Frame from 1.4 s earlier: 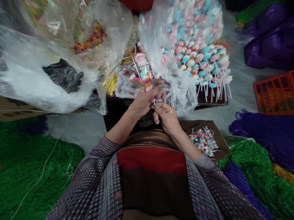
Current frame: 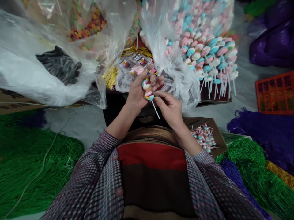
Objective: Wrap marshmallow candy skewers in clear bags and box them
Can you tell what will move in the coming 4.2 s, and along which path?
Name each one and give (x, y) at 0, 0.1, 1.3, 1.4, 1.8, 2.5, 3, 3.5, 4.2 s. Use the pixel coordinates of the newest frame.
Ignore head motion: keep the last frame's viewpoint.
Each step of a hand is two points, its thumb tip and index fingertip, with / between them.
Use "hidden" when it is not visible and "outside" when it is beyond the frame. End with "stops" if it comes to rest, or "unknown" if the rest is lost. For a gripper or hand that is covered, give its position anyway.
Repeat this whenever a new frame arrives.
left hand: (145, 70)/(152, 63) (146, 70)/(152, 65) (152, 74)/(158, 72) (153, 74)/(158, 72) (147, 75)/(152, 71) (144, 74)/(150, 71) (145, 75)/(151, 72) (140, 71)/(145, 72) (138, 71)/(144, 66)
right hand: (154, 96)/(152, 94) (155, 96)/(152, 95) (153, 100)/(149, 102) (154, 100)/(149, 102) (161, 98)/(156, 97) (155, 101)/(152, 96) (155, 102)/(152, 100) (155, 98)/(152, 97) (159, 96)/(154, 98)

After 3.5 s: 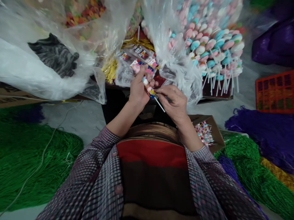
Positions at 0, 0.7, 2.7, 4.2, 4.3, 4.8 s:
marshmallow candy skewer: (149, 88) (149, 88) (150, 65) (190, 81) (189, 82) (187, 81)
clear printed candy bag: (147, 84) (146, 83) (148, 62) (193, 80) (192, 80) (189, 81)
left hand: (142, 65)/(147, 65) (140, 65)/(146, 59) (140, 46)/(150, 50) (175, 98)/(167, 98) (173, 96)/(165, 102) (172, 85)/(165, 89)

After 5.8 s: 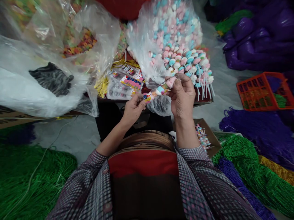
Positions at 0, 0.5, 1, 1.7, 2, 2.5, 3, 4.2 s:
marshmallow candy skewer: (159, 90) (157, 91) (155, 92) (152, 93) (150, 93) (148, 89) (150, 87) (144, 87)
clear printed candy bag: (160, 90) (158, 90) (156, 91) (153, 92) (151, 92) (149, 88) (152, 82) (143, 83)
left hand: (149, 99)/(145, 100) (148, 101)/(149, 97) (147, 101)/(147, 98) (147, 99)/(147, 98) (144, 95)/(144, 96) (143, 94)/(143, 94) (144, 91)/(146, 96) (143, 91)/(142, 92)
right hand: (175, 79)/(170, 71) (173, 81)/(169, 75) (169, 78)/(168, 74) (164, 85)/(161, 81) (161, 85)/(159, 83) (163, 81)/(158, 77) (160, 82)/(156, 77) (150, 97)/(144, 105)

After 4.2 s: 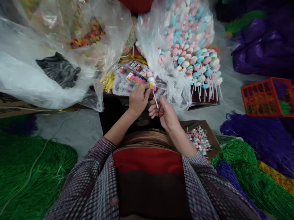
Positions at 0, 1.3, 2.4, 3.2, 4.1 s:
marshmallow candy skewer: (152, 84) (149, 74) (167, 89) (123, 75) (119, 75)
clear printed candy bag: (151, 79) (148, 70) (169, 87) (122, 71) (118, 72)
left hand: (151, 88)/(149, 89) (159, 81)/(154, 80) (162, 100)/(157, 103) (129, 79)/(130, 88) (123, 80)/(125, 86)
right hand: (159, 95)/(150, 103) (151, 97)/(148, 101) (157, 86)/(159, 82) (138, 58)/(134, 60) (144, 58)/(142, 59)

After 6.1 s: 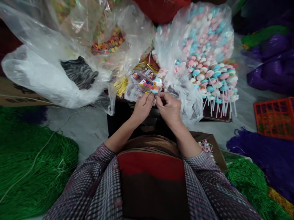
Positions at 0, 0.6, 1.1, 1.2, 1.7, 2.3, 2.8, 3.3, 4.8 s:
marshmallow candy skewer: (158, 83) (169, 92) (164, 89) (163, 87) (166, 91) (161, 103) (178, 117) (204, 151) hidden
clear printed candy bag: (159, 79) (171, 90) (166, 85) (165, 83) (169, 90) (161, 102) (177, 115) (204, 150) hidden
gold twist tie: (150, 94) (156, 99) (157, 98) (156, 96) hidden hidden hidden hidden hidden
clear printed candy bag: hidden hidden hidden hidden hidden hidden hidden (141, 82) (164, 106)
left hand: (153, 93)/(149, 99) (164, 100)/(159, 111) (162, 91)/(159, 106) (160, 90)/(158, 105) (161, 96)/(160, 88) (161, 92)/(156, 115) (174, 122)/(180, 117) (147, 80)/(143, 78) (164, 103)/(160, 106)
right hand: (157, 96)/(153, 98) (158, 104)/(161, 104) (161, 98)/(161, 103) (161, 98)/(159, 103) (159, 99)/(162, 104) (161, 101)/(163, 104) (185, 122)/(183, 123) (210, 144)/(208, 146) (171, 103)/(169, 98)

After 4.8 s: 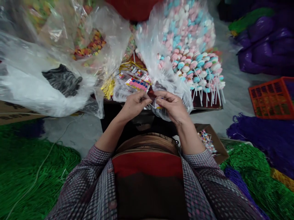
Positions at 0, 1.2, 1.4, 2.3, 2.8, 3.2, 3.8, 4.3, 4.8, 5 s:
clear printed candy bag: (151, 103) (153, 99) (151, 97) (132, 87) (132, 88) (133, 89) (142, 94) (143, 96) (145, 92) (143, 95)
marshmallow candy skewer: hidden hidden hidden (170, 60) (168, 82) (166, 85) (166, 95) (165, 98) (166, 93) (166, 99)
left hand: (151, 100)/(148, 103) (151, 100)/(148, 104) (148, 97)/(146, 102) (134, 89)/(134, 89) (130, 86)/(130, 86) (132, 89)/(132, 90) (142, 95)/(141, 95) (143, 94)/(140, 95) (143, 93)/(139, 91) (141, 92)/(139, 91)
right hand: (155, 99)/(155, 95) (159, 89)/(164, 106) (158, 81)/(161, 97) (176, 57)/(178, 52) (177, 85)/(177, 85) (180, 94)/(178, 92) (188, 99)/(184, 97) (186, 99)/(184, 102) (183, 102)/(180, 102) (184, 103)/(181, 104)

